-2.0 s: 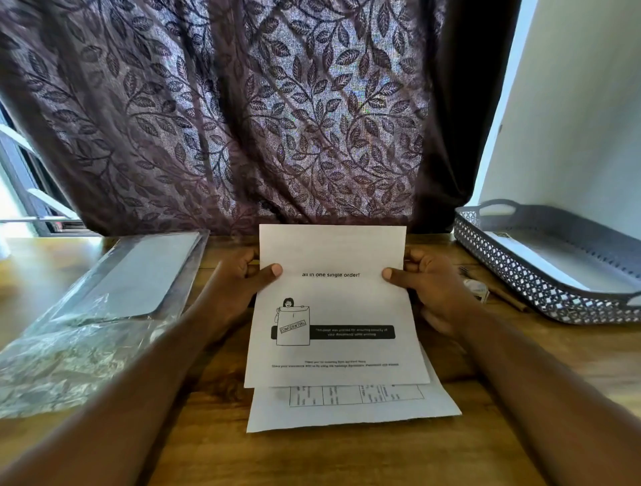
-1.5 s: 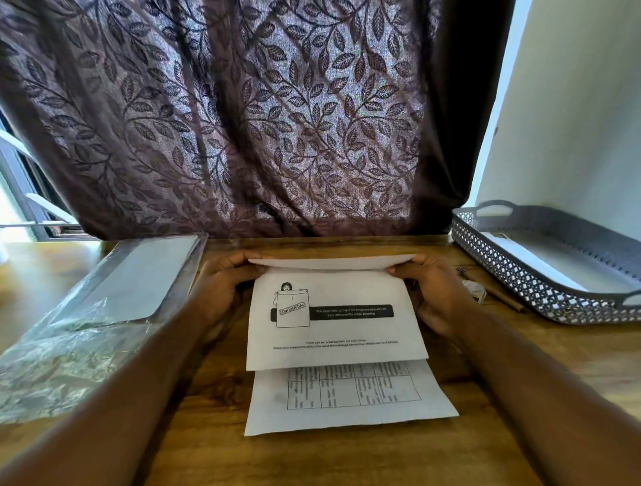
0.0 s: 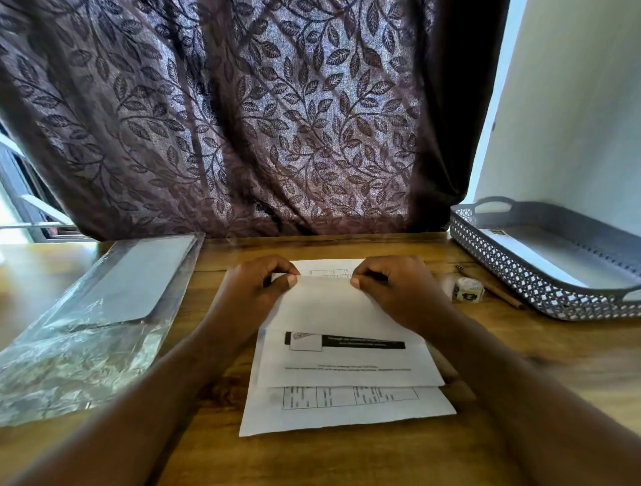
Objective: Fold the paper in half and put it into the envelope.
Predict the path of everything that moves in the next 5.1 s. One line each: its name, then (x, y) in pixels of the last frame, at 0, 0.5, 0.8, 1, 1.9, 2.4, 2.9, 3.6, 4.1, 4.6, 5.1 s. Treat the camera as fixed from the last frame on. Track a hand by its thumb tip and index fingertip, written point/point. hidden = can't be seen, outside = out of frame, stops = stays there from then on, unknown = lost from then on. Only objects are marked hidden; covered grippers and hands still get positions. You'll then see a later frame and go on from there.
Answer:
white printed sheet with black banner: (340, 331) (326, 317) (319, 310) (316, 310) (324, 302) (322, 300) (319, 279) (318, 258) (331, 256) (387, 240) (357, 244)
left hand: (293, 277)/(298, 279) (271, 270)/(277, 274) (267, 267)/(271, 271) (286, 263)/(285, 260) (267, 260)/(270, 265) (260, 254)/(256, 262) (265, 267)/(274, 258) (255, 262)/(273, 251) (285, 273)/(287, 255) (321, 274)/(317, 248) (306, 274)/(306, 253)
right hand: (353, 275)/(351, 280) (372, 269)/(386, 282) (377, 268)/(377, 275) (361, 263)/(362, 271) (382, 258)/(382, 265) (384, 256)/(386, 264) (400, 249)/(389, 258) (374, 262)/(366, 256) (386, 251)/(376, 253) (340, 270)/(325, 259) (389, 238)/(371, 236)

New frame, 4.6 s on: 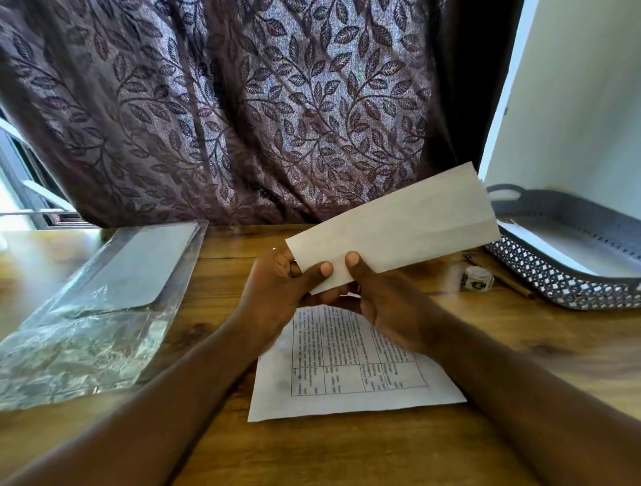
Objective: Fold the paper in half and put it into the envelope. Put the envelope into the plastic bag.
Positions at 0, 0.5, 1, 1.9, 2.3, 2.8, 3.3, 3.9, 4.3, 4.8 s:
white printed sheet with black banner: (396, 226) (364, 231) (335, 234) (306, 232) (317, 230) (327, 239) (330, 288) (363, 283) stops
left hand: (329, 261)/(325, 234) (314, 261)/(312, 240) (284, 240)/(285, 235) (292, 238)/(288, 221) (265, 228)/(274, 223) (260, 240)/(273, 237) (281, 271)/(268, 276) (230, 295)/(234, 277) (51, 375)/(5, 331) (38, 375)/(7, 315)
right hand: (348, 257)/(332, 246) (398, 225)/(379, 223) (391, 241)/(378, 239) (363, 255)/(350, 250) (375, 250)/(363, 244) (395, 240)/(378, 243) (388, 284)/(396, 282) (277, 295)/(267, 286) (102, 387)/(69, 373) (57, 362)/(72, 315)

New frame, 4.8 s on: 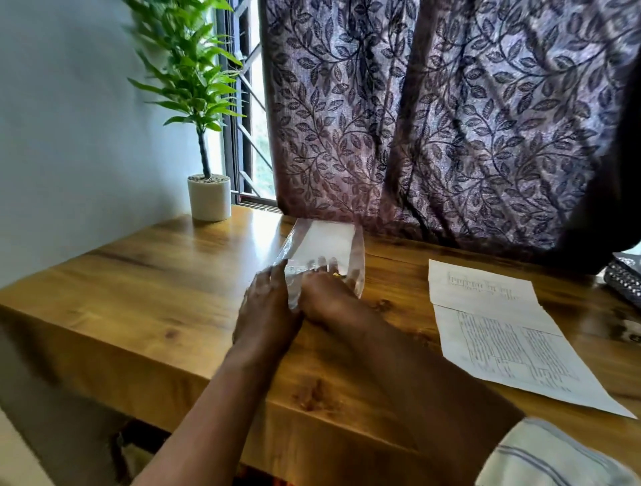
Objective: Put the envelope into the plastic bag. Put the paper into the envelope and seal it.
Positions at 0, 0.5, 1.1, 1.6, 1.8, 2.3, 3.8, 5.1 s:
long white envelope: (322, 248) (319, 251) (317, 251) (351, 239) (383, 233) (481, 239) (427, 329) (424, 345)
left hand: (301, 301)/(288, 259) (305, 295)/(274, 248) (297, 291)/(273, 249) (306, 301)/(280, 260) (308, 293)/(285, 264) (428, 230)/(434, 263) (473, 272)/(451, 287) (491, 287)/(488, 295)
right hand: (303, 297)/(305, 270) (303, 285)/(303, 271) (291, 277)/(297, 271) (394, 190)/(386, 193) (473, 175)/(460, 175) (626, 223)/(614, 203) (535, 293)/(529, 280) (528, 290)/(540, 291)

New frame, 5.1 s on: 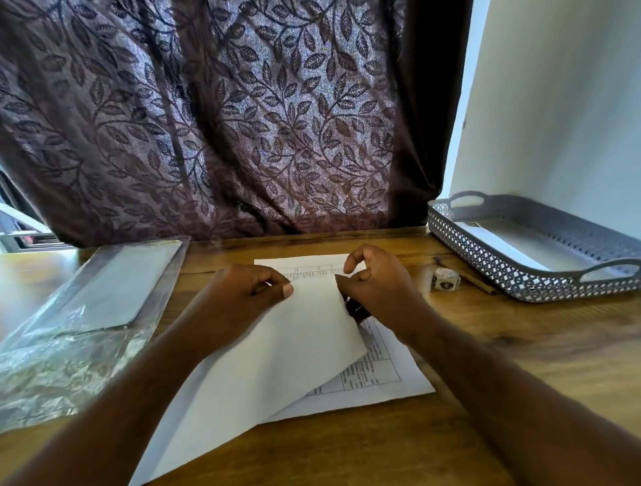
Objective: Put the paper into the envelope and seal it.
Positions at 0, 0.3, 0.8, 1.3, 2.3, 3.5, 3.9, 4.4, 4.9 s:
white printed sheet with black banner: hidden hidden hidden hidden hidden (338, 298) (327, 294) (364, 215) (338, 244)
long white envelope: (262, 366) (262, 367) (255, 361) (268, 319) (269, 301) (217, 295) (210, 291) (190, 283) (196, 290)
left hand: (290, 285)/(291, 295) (285, 288)/(283, 299) (290, 285)/(289, 293) (263, 264)/(251, 280) (318, 359)/(330, 250) (275, 324)/(262, 230) (269, 320)/(249, 223) (255, 303)/(224, 213) (263, 316)/(239, 218)
right hand: (332, 275)/(346, 272) (333, 271)/(340, 272) (315, 310)/(300, 312) (335, 275)/(311, 286) (351, 293)/(309, 275) (349, 310)/(359, 276) (361, 286)/(364, 280) (418, 228)/(416, 221) (398, 229)/(387, 228)

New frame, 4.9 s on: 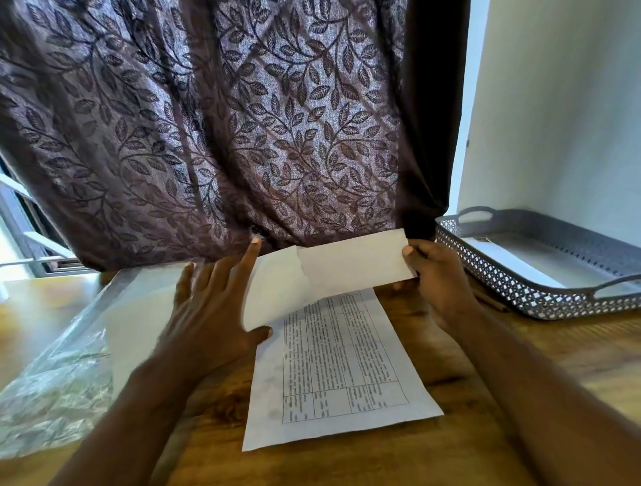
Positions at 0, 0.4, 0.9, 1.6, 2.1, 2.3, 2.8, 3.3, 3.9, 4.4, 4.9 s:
white printed sheet with black banner: (346, 266) (355, 304) hidden hidden hidden hidden hidden hidden hidden hidden hidden
long white envelope: (210, 313) (253, 318) (249, 320) (243, 329) (248, 332) (268, 333) (310, 368) (317, 396) (324, 395) (319, 405) (322, 398)
left hand: (274, 337)/(251, 242) (309, 350)/(294, 257) (305, 345)/(290, 254) (311, 353)/(291, 254) (323, 357)/(289, 253) (307, 312)/(264, 240) (306, 307)/(306, 289) (299, 306)/(304, 304) (301, 308)/(301, 302) (316, 314)/(315, 315) (288, 302)/(298, 308)
right hand: (405, 248)/(393, 248) (347, 288)/(347, 289) (333, 293)/(323, 305) (346, 278)/(335, 282) (327, 310)/(331, 284) (344, 294)/(344, 278) (353, 290)/(345, 281) (340, 304)/(324, 302) (333, 314)/(324, 293) (318, 317)/(321, 319) (338, 311)/(331, 309)

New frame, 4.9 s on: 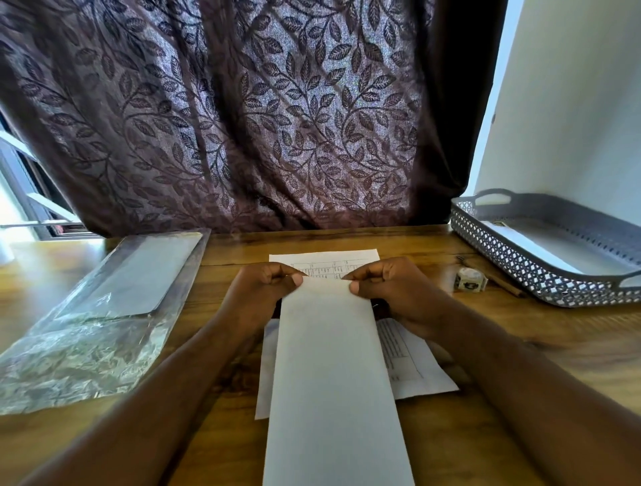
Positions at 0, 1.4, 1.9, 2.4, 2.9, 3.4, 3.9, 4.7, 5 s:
long white envelope: (333, 373) (339, 273) (354, 342) (360, 349) stops
small roll of stamps: (470, 281) (470, 281) (470, 281) (470, 281) (471, 282) (379, 271) (355, 283) (380, 276) (461, 264)
left hand: (297, 276)/(307, 282) (292, 292)/(295, 282) (293, 297)/(289, 274) (355, 297)/(358, 265) (334, 295)/(346, 269) (352, 286)/(350, 263) (345, 285)/(344, 271) (331, 272)/(333, 276) (331, 272)/(332, 276)
right hand: (349, 287)/(341, 285) (374, 240)/(365, 246) (359, 297)/(370, 287) (482, 260)/(472, 254) (493, 285)/(470, 276) (388, 287)/(382, 272) (362, 297)/(354, 286) (379, 284)/(391, 283) (452, 267)/(463, 248)

